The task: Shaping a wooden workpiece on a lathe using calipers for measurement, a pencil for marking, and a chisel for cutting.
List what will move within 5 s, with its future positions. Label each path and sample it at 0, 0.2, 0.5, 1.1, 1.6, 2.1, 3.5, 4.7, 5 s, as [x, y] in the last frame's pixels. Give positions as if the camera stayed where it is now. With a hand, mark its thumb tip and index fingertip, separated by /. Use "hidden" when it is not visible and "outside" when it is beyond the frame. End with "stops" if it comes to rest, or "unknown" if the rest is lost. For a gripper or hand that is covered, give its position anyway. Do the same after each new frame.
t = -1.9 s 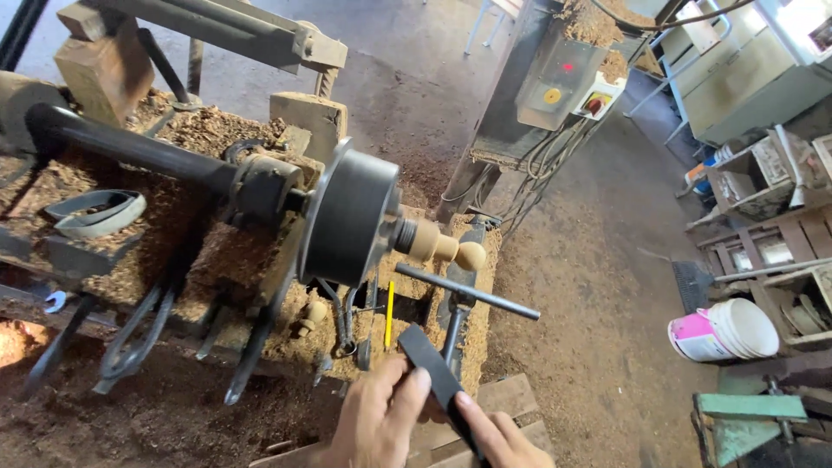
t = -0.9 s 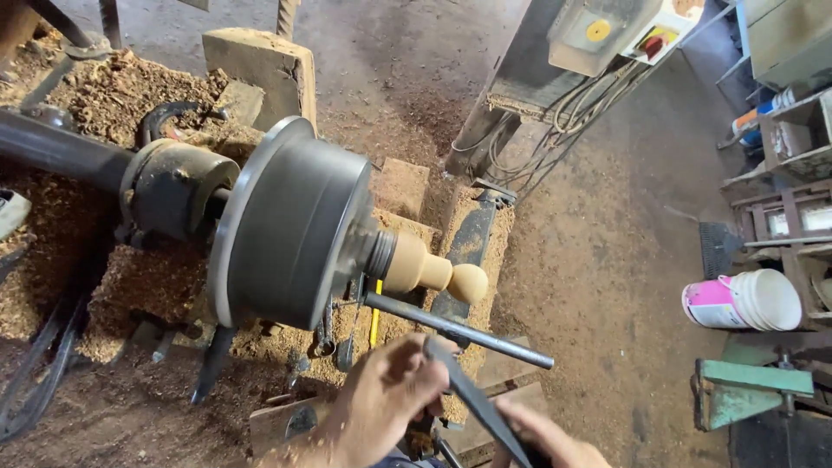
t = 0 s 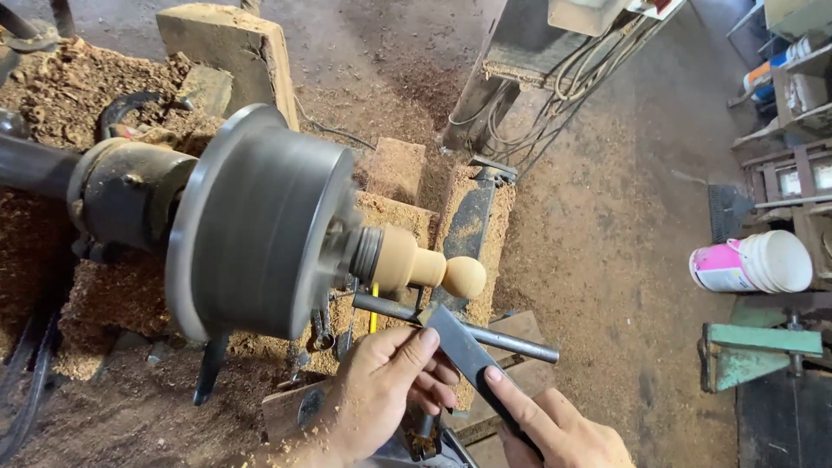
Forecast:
left hand: [435, 332]/[455, 366] [429, 320]/[451, 361] [426, 315]/[453, 365] [426, 313]/[452, 359] [426, 314]/[452, 360] [428, 312]/[450, 359] [431, 313]/[450, 355] [425, 314]/[448, 358] [424, 314]/[449, 359]
right hand: [517, 429]/[494, 371] [514, 424]/[492, 366] [511, 421]/[490, 365] [503, 423]/[491, 364] [508, 425]/[490, 369] [506, 427]/[491, 370] [502, 425]/[491, 368] [489, 434]/[486, 372] [490, 438]/[485, 375]

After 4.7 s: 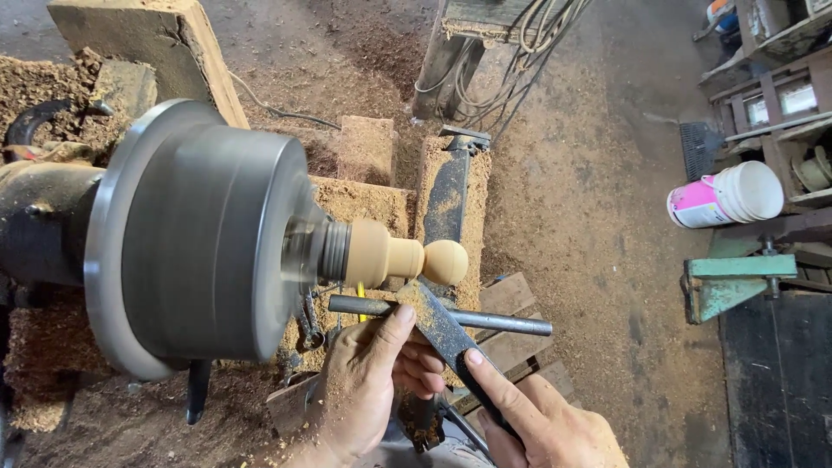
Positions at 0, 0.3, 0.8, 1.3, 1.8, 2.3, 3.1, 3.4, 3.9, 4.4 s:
flat dark steel chisel: [456, 348] [456, 349] [457, 348] [459, 346] [461, 345] [462, 345] [461, 346] [463, 345] [446, 381] [350, 464]
left hand: [407, 310]/[437, 351] [406, 309]/[439, 351] [406, 309]/[437, 350] [411, 306]/[438, 346] [411, 306]/[438, 346] [412, 305]/[439, 348] [411, 306]/[440, 349] [413, 304]/[443, 344] [418, 371]/[439, 393] [333, 445]/[357, 444]
right hand: [489, 416]/[479, 356] [490, 420]/[478, 360] [490, 423]/[481, 359] [489, 416]/[481, 356] [500, 413]/[482, 354] [499, 411]/[483, 353] [496, 409]/[483, 354] [497, 410]/[484, 352] [497, 435]/[478, 383] outside/[361, 466]

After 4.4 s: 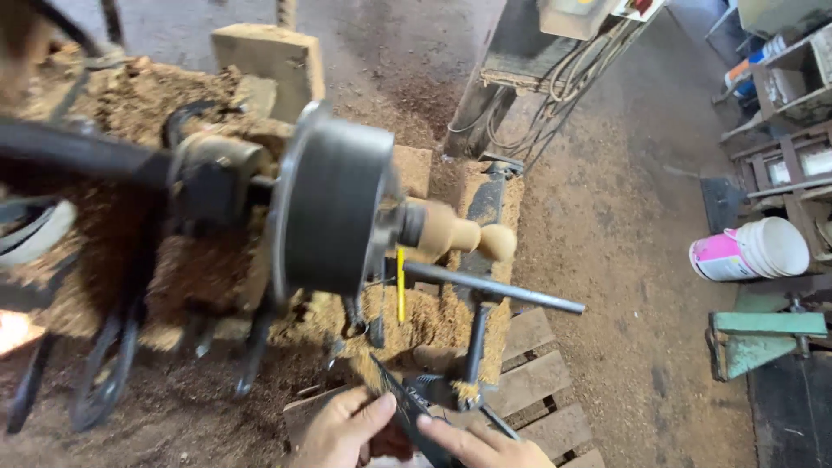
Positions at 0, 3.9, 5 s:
small blue-grey sandpaper strip: hidden [623, 447] [509, 255]
left hand: [394, 396]/[411, 402] [597, 383]/[590, 392] [500, 257]/[500, 295]
right hand: outside/[418, 414] [653, 450]/[640, 436] [514, 237]/[529, 237]

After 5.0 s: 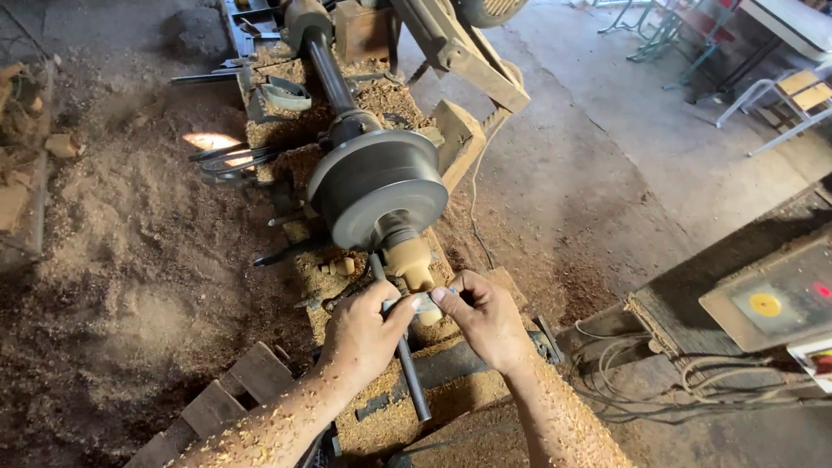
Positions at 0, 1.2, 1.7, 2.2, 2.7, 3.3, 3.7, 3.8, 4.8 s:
small blue-grey sandpaper strip: [424, 303] [427, 308] [428, 310] [429, 319] [427, 305] [427, 306] [431, 324] [433, 335] [425, 297]
left hand: [419, 299]/[394, 319] [417, 305]/[400, 319] [421, 305]/[395, 323] [426, 318]/[396, 334] [409, 302]/[409, 313] [412, 301]/[402, 323] [418, 320]/[405, 335] [417, 333]/[408, 341] [413, 311]/[413, 298]
right hand: [435, 292]/[447, 310] [438, 297]/[448, 315] [441, 299]/[452, 320] [445, 314]/[451, 319] [433, 291]/[446, 311] [434, 293]/[446, 319] [441, 311]/[455, 332] [448, 325]/[462, 346] [430, 282]/[425, 298]

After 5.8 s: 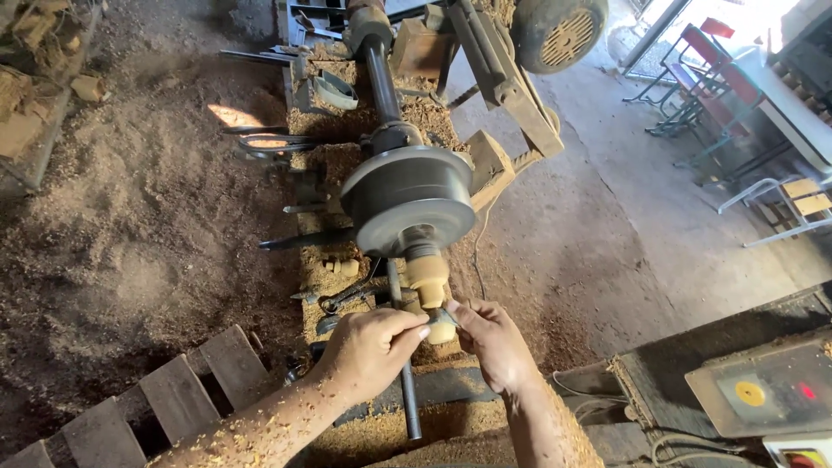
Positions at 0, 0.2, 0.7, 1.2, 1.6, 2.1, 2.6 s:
small blue-grey sandpaper strip: [441, 317] [439, 314] [442, 321] [443, 317] [444, 322] [444, 322] [444, 335]
right hand: [453, 304]/[438, 325] [449, 300]/[444, 314] [458, 309]/[460, 332] [455, 304]/[473, 334] [457, 312]/[470, 338] [458, 311]/[457, 331] [460, 333]/[459, 347]

